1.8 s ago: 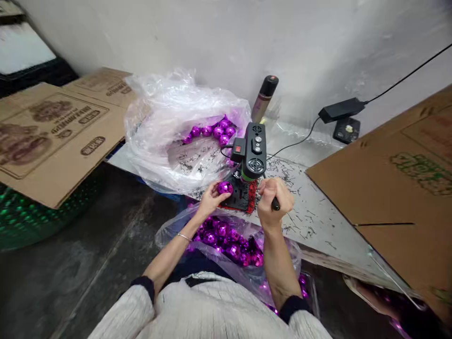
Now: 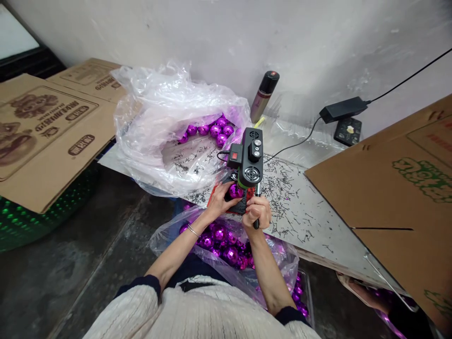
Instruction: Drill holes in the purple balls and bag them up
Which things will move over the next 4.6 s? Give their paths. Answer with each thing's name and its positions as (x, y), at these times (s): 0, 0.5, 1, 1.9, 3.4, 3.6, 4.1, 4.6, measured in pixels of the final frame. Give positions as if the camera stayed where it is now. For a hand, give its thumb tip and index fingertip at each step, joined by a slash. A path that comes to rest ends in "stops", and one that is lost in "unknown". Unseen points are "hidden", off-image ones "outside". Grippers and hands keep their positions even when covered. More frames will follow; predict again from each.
purple faceted ball: (236, 191) (236, 192) (226, 232) hidden hidden hidden hidden hidden
purple faceted ball: (221, 140) (221, 140) (221, 140) hidden (237, 192) stops
left hand: (240, 198)/(235, 183) (240, 197)/(235, 182) (229, 250)/(228, 223) unknown
right hand: (253, 210)/(246, 211) (250, 210)/(243, 212) (260, 201)/(250, 210) (256, 204)/(248, 213) (258, 202)/(251, 211) (255, 206)/(248, 211) (252, 210)/(246, 211) (256, 207)/(247, 212)

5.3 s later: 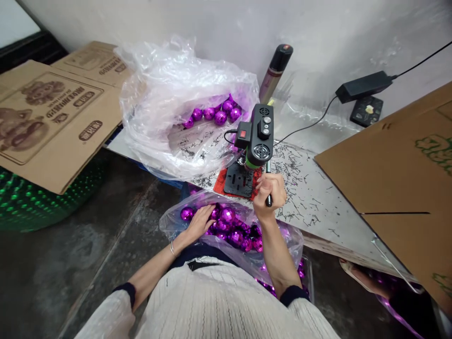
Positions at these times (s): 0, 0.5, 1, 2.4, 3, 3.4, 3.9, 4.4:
purple faceted ball: (220, 118) (220, 118) (219, 119) (241, 176) stops
drill press lever with black grip: (268, 200) (267, 202) (265, 202) (273, 198) (265, 202) (266, 203) (263, 203) (256, 202)
left hand: (215, 221)/(217, 207) (220, 138)/(219, 133) (226, 125)/(222, 117) (244, 183)/(240, 166) stops
right hand: (266, 183)/(257, 191) (263, 185)/(255, 192) (263, 186)/(254, 193) (268, 178)/(261, 188) (262, 186)/(254, 192) (261, 187)/(253, 192) (259, 190)/(252, 193) (258, 190)/(251, 194)

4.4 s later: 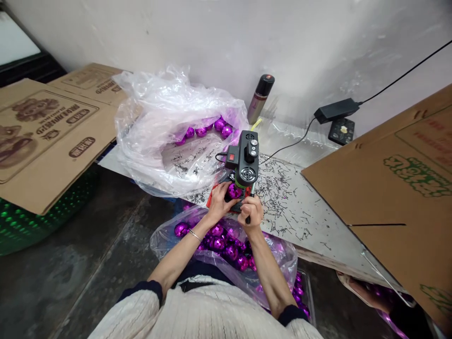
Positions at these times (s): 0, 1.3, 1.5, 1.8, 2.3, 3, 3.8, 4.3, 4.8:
purple faceted ball: (179, 139) (188, 141) (189, 141) (204, 172) (218, 183) (229, 187) (233, 194) (235, 191) (235, 190)
drill press lever with black grip: (248, 218) (257, 220) (257, 219) (265, 216) (272, 210) (271, 210) (270, 212) (270, 214) (257, 219)
left hand: (240, 197)/(233, 183) (184, 143)/(185, 133) (192, 145)/(191, 139) (202, 166)/(205, 168) (215, 180)/(216, 175) (232, 191)/(225, 178) (235, 202)/(234, 186) (238, 199)/(235, 183) (238, 200)/(235, 183)
right hand: (250, 207)/(243, 210) (254, 203)/(246, 209) (253, 202)/(246, 209) (259, 196)/(252, 206) (263, 189)/(256, 202) (263, 190)/(256, 202) (262, 191)/(255, 202) (262, 192)/(255, 204) (254, 202)/(247, 208)

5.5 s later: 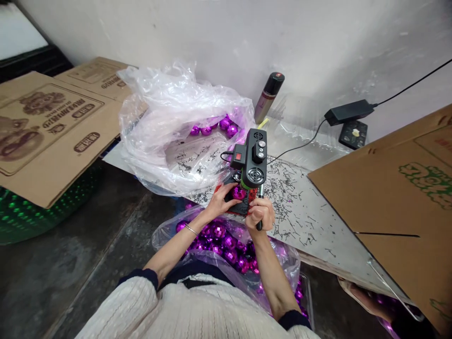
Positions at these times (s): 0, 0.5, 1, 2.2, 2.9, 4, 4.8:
purple faceted ball: (239, 192) (240, 192) (223, 204) hidden hidden hidden hidden
purple faceted ball: (195, 130) (195, 130) (195, 130) (199, 133) (230, 189) stops
drill press lever with black grip: (259, 224) (257, 222) (275, 216) (265, 224) (273, 218) stops
left hand: (241, 201)/(238, 184) (240, 199)/(239, 184) (226, 217)/(221, 197) (204, 136)/(201, 129) (235, 196)/(229, 181) (235, 194)/(231, 179) (232, 192)/(230, 180)
right hand: (257, 212)/(249, 212) (256, 210)/(248, 214) (269, 196)/(260, 209) (260, 205)/(253, 212) (268, 198)/(259, 208) stops

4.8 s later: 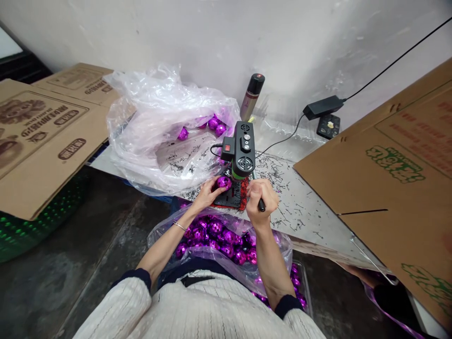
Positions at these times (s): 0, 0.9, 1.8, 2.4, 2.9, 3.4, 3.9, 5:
purple faceted ball: (224, 183) (229, 185) (226, 185) (219, 230) hidden hidden hidden hidden
purple faceted ball: (183, 134) (183, 134) (183, 134) (183, 134) (183, 134) (185, 134) (214, 187) (231, 186)
drill press lever with black grip: (261, 204) (251, 211) (245, 211) (259, 207) (257, 208) (256, 210) (258, 208) (255, 210)
left hand: (224, 187)/(222, 177) (233, 195)/(229, 178) (233, 194)/(229, 179) (224, 240)/(224, 215) (190, 155)/(192, 149) (188, 129)/(186, 133) (215, 188)/(213, 177) (235, 195)/(228, 178)
right hand: (254, 186)/(247, 197) (248, 196)/(241, 202) (246, 201)/(239, 204) (254, 189)/(247, 199) (252, 191)/(246, 201) (250, 193)/(244, 201) (252, 190)/(245, 200) (250, 194)/(243, 201)

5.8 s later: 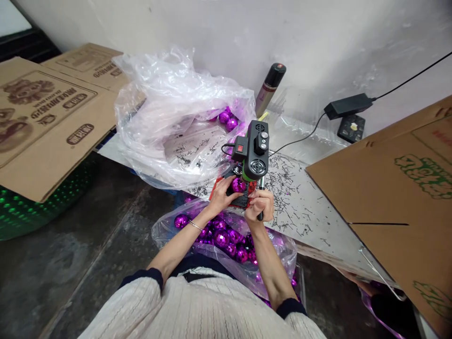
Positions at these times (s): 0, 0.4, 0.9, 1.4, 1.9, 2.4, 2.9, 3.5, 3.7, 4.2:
purple faceted ball: (239, 185) (239, 184) (239, 235) hidden hidden hidden hidden hidden hidden hidden
purple faceted ball: hidden hidden hidden hidden hidden (184, 112) (181, 115) (216, 170) (227, 178) (238, 184)
drill press lever with black grip: (260, 215) (261, 215) (269, 212) (266, 214) (265, 217) (265, 216) (265, 216) (270, 212) stops
large translucent plastic bag: (182, 121) (182, 121) (182, 121) (185, 124) (170, 94) (173, 114) stops
left hand: (242, 194)/(236, 176) (243, 192)/(237, 175) (241, 247)/(247, 231) (197, 132)/(198, 128) (177, 110)/(179, 104) (188, 122)/(186, 108) (188, 116)/(181, 111) (214, 168)/(213, 166) (230, 180)/(222, 172) (240, 194)/(236, 177)
right hand: (260, 202)/(250, 204) (262, 200)/(251, 204) (265, 193)/(255, 203) (262, 195)/(254, 204) (261, 200)/(252, 205) (261, 200)/(252, 205) (260, 199)/(252, 205) (266, 193)/(256, 203) stops

